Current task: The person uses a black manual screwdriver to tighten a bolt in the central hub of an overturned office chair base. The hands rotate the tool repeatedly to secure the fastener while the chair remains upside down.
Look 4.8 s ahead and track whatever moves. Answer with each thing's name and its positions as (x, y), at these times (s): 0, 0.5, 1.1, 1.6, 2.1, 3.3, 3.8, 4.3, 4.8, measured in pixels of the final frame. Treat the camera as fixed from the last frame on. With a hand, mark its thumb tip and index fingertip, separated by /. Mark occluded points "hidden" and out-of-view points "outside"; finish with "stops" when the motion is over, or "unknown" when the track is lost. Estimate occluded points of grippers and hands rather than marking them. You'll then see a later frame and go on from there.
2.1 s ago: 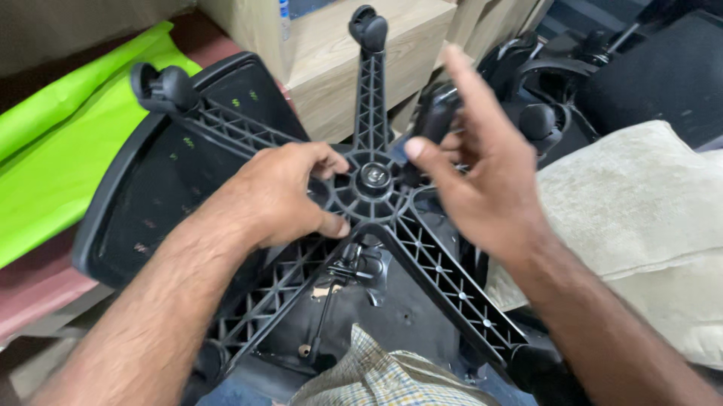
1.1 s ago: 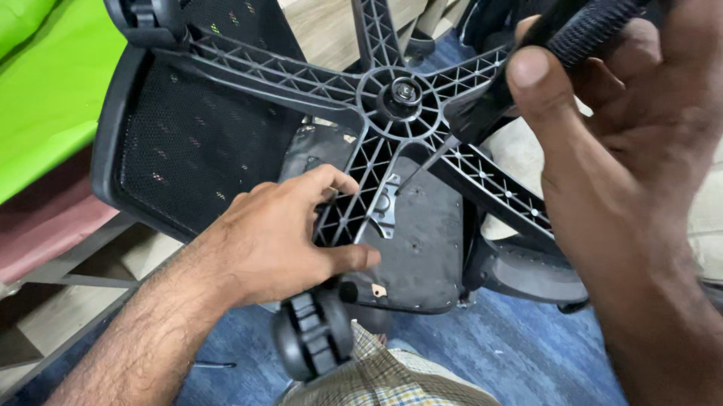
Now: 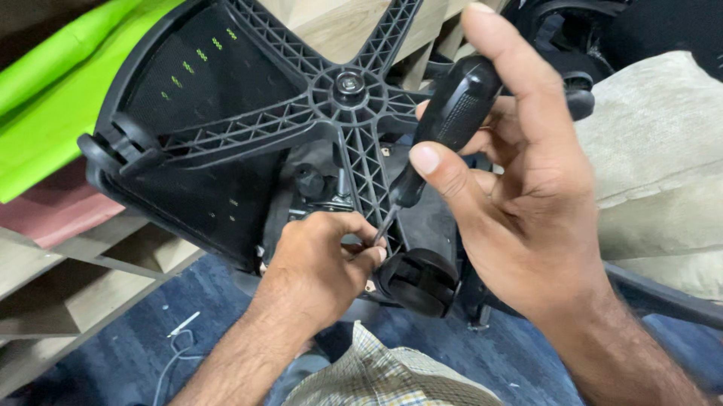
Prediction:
black screwdriver: (436, 144) (436, 137) (415, 162) (391, 134) (393, 135) (435, 106) (412, 120) (384, 132) (379, 133)
black five-legged wheeled chair base: (349, 90) (348, 87) (341, 82) (316, 72) (333, 76) (386, 54) (364, 66) (338, 62) (316, 54)
left hand: (387, 249)/(377, 248) (392, 253)/(382, 235) (377, 260)/(374, 243) (373, 243)/(366, 227) (360, 252)/(357, 230) (432, 215)/(412, 158) (394, 207)/(393, 165) (374, 214)/(388, 176) (381, 189)/(383, 147)
right hand: (420, 160)/(489, 30) (419, 162)/(463, 29) (407, 179)/(432, 83) (390, 142)/(414, 56) (395, 141)/(402, 66) (422, 126)/(413, 45) (395, 159)/(391, 84) (361, 167)/(365, 86) (356, 158)/(362, 80)

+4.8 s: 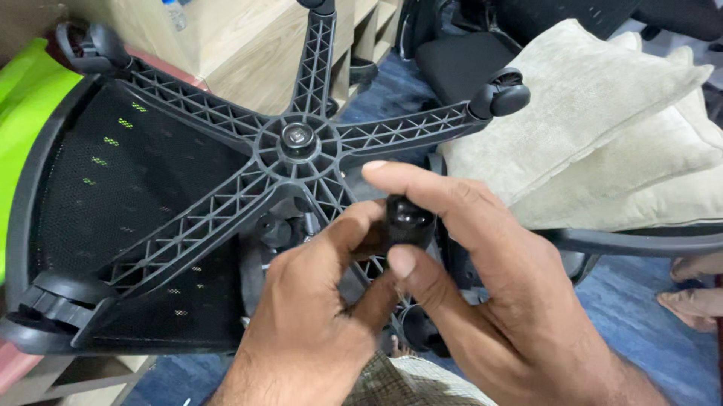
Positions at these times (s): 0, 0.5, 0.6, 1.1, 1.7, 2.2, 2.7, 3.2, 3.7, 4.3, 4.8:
black screwdriver: (408, 228) (399, 246) (400, 250) (448, 241) (455, 212) (427, 217) (422, 238) (395, 252) (408, 235) (386, 223) (380, 223)
black five-legged wheeled chair base: (297, 142) (289, 143) (297, 143) (327, 131) (356, 126) (319, 141) (299, 150) (301, 149) (313, 145) (320, 154) (313, 150)
left hand: (409, 267)/(390, 214) (386, 299)/(380, 213) (377, 299)/(382, 223) (413, 302)/(378, 214) (448, 268)/(419, 229) (421, 283)/(413, 234) (415, 292)/(394, 218) (411, 294)/(410, 251) (408, 282)/(397, 243) (410, 269)/(404, 234) (396, 277)/(384, 241)
right hand: (389, 258)/(374, 177) (394, 270)/(369, 201) (369, 277)/(369, 201) (423, 273)/(412, 200) (451, 243)/(423, 171) (398, 239)/(393, 174) (384, 264)/(384, 186) (369, 283)/(365, 206) (384, 268)/(374, 194) (385, 257)/(372, 168) (367, 266)/(349, 174)

